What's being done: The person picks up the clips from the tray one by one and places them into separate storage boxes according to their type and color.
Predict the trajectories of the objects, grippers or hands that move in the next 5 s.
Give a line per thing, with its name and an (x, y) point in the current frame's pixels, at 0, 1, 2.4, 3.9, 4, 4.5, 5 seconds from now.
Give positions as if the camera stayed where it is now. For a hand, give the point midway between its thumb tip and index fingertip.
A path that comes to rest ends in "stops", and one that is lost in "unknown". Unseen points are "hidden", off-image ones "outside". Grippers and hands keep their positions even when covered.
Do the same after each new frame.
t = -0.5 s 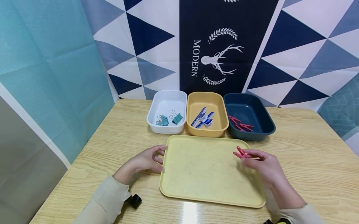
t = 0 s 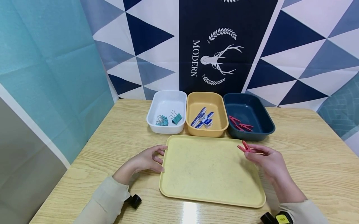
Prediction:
red plastic clothespin: (246, 148) (252, 138) (255, 126) (249, 124) stops
right hand: (251, 149) (259, 139) (261, 125) (266, 114) (266, 114) (266, 117) (266, 121)

